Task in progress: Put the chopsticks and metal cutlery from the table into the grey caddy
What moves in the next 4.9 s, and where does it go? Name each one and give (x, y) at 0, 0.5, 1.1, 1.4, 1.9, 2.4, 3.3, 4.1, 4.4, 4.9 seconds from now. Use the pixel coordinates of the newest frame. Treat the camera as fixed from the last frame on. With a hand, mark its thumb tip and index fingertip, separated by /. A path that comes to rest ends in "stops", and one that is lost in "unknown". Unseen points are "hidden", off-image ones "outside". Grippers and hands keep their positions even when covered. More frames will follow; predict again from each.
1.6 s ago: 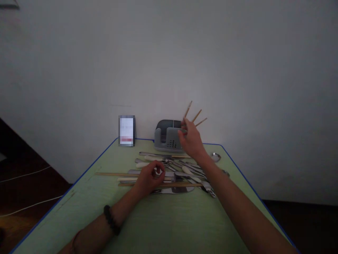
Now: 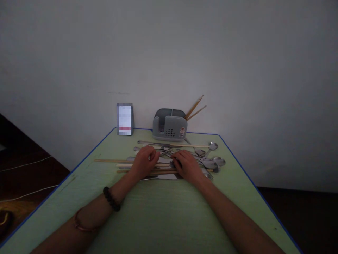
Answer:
left hand: (158, 151)/(152, 160) (157, 159)/(162, 155) (160, 161)/(161, 151) (160, 160)/(161, 151) (158, 163)/(158, 162) (159, 168)/(160, 169) (155, 155)/(154, 153) (139, 140)/(139, 138) (139, 145)/(139, 136) (153, 161)/(159, 155)
right hand: (174, 160)/(170, 158) (168, 167)/(168, 160) (170, 164)/(168, 159) (170, 164)/(168, 159) (174, 158)/(171, 157) (167, 172)/(168, 168) (168, 160)/(166, 159) (175, 158)/(167, 151) (168, 165)/(163, 161) (162, 171)/(163, 171)

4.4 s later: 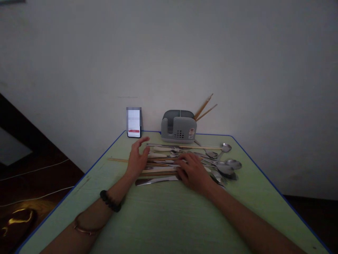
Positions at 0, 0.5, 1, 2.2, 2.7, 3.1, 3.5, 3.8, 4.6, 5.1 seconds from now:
brown wooden chopstick: hidden hidden (177, 161) (174, 159) (169, 155) (171, 145) (170, 150) (170, 151) (175, 142) (184, 141)
steel table knife: (165, 179) (165, 179) (165, 179) (165, 179) (165, 179) (165, 179) (165, 179) (165, 179) (165, 179) (171, 184)
left hand: (149, 147)/(149, 138) (163, 163)/(169, 157) (163, 163)/(169, 158) (162, 159)/(158, 159) (153, 145)/(146, 141) (158, 151)/(158, 151) (163, 157)/(158, 156) (164, 159)/(159, 158) (166, 159)/(161, 159) (165, 159)/(162, 160)
right hand: (178, 167)/(174, 163) (172, 174)/(173, 174) (172, 175)/(172, 174) (185, 155)/(188, 158) (181, 161)/(177, 157) (185, 157)/(180, 154) (183, 159)/(178, 157) (182, 160)/(178, 158) (185, 156)/(182, 159) (184, 154)/(183, 158)

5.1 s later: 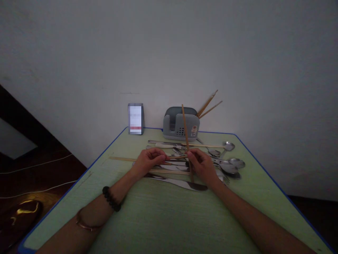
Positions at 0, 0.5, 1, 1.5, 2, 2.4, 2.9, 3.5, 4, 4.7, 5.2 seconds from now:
brown wooden chopstick: (187, 139) (192, 144) (203, 148) (202, 141) (205, 70) (188, 92) (187, 103) (194, 104) stops
round steel soup spoon: (229, 146) (229, 146) (229, 146) (229, 146) (229, 146) (229, 146) (229, 146) (229, 146) (231, 145) (219, 146) (221, 149)
left hand: (167, 157)/(164, 157) (167, 157)/(163, 155) (171, 164)/(171, 160) (164, 155)/(166, 153) (161, 156)/(166, 152) (161, 156)/(166, 153) (163, 157)/(167, 155) (164, 158)/(167, 154) (167, 161)/(166, 148) (167, 158)/(164, 145) (166, 158)/(164, 146)
right hand: (187, 152)/(185, 156) (186, 152)/(187, 154) (188, 153)/(186, 153) (196, 140)/(192, 143) (192, 80)/(195, 88) (184, 97)/(187, 99) (185, 106)/(188, 105) (191, 157)/(189, 146) (208, 155)/(210, 150) (198, 157)/(198, 150) (200, 156)/(204, 155)

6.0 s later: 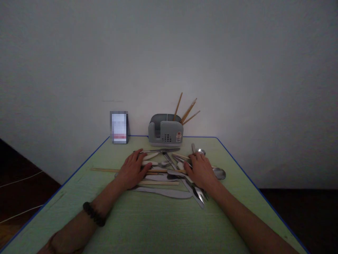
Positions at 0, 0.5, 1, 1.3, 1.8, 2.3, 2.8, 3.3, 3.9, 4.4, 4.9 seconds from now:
light wooden chopstick: (161, 170) (161, 170) (161, 172) (161, 165) (161, 156) (163, 157) (165, 150) (166, 151) (157, 163) (156, 160) (145, 164)
left hand: (150, 163)/(148, 154) (145, 169)/(146, 168) (144, 169)/(144, 171) (145, 164)/(143, 165) (136, 151)/(133, 150) (137, 155)/(137, 153) (146, 158)/(146, 157) (149, 164)/(148, 163) (147, 158)/(152, 161) (139, 151)/(141, 154) (146, 156)/(150, 161)
right hand: (185, 161)/(188, 158) (178, 174)/(175, 167) (177, 177)/(178, 173) (182, 167)/(182, 168) (186, 163)/(184, 162) (188, 160)/(186, 161) (187, 162)/(182, 160) (187, 163)/(182, 161) (180, 171)/(174, 169) stops

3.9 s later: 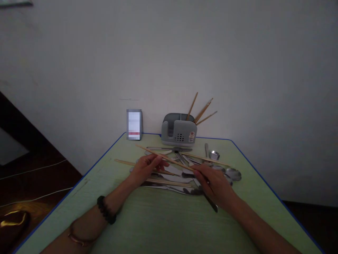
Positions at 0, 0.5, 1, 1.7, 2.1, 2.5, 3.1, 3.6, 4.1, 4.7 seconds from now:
light wooden chopstick: (171, 162) (170, 159) (160, 162) (202, 160) (230, 115) (203, 83) (185, 104) (189, 111) stops
round steel soup spoon: (214, 155) (214, 155) (214, 155) (214, 155) (214, 155) (214, 155) (214, 155) (214, 155) (214, 155) (204, 154)
left hand: (163, 156)/(166, 159) (155, 148)/(156, 151) (162, 154)/(164, 159) (173, 173)/(175, 178) (167, 165)/(168, 168) (160, 160)/(162, 161) (162, 163)/(161, 164) (157, 162)/(158, 158) (154, 163)/(153, 156) (157, 166)/(157, 164)
right hand: (196, 171)/(189, 169) (195, 172)/(189, 165) (194, 172)/(188, 168) (214, 154)/(213, 157) (237, 109)/(235, 111) (201, 78)/(199, 76) (187, 100)/(186, 101) (187, 140)/(181, 129) (186, 171)/(185, 160) (194, 166)/(192, 157)

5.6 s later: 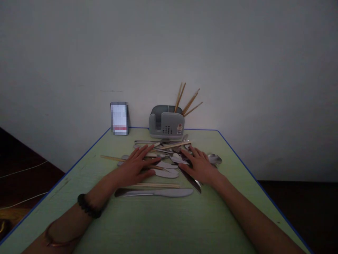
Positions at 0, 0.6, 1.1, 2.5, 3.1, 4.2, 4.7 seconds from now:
light wooden chopstick: (132, 162) (132, 162) (128, 160) (127, 168) (127, 167) (173, 146) (176, 140)
steel table knife: (156, 171) (157, 174) (153, 176) stops
left hand: (152, 170)/(159, 157) (155, 168)/(156, 163) (154, 168)/(152, 168) (144, 157)/(146, 157) (149, 170)/(147, 171) (150, 156)/(151, 155) (142, 145)/(143, 146)
right hand: (180, 164)/(182, 150) (185, 157)/(182, 153) (184, 156)/(183, 151) (189, 152)/(189, 148) (187, 155)/(188, 150) (200, 136)/(197, 141) (215, 135)/(214, 137)

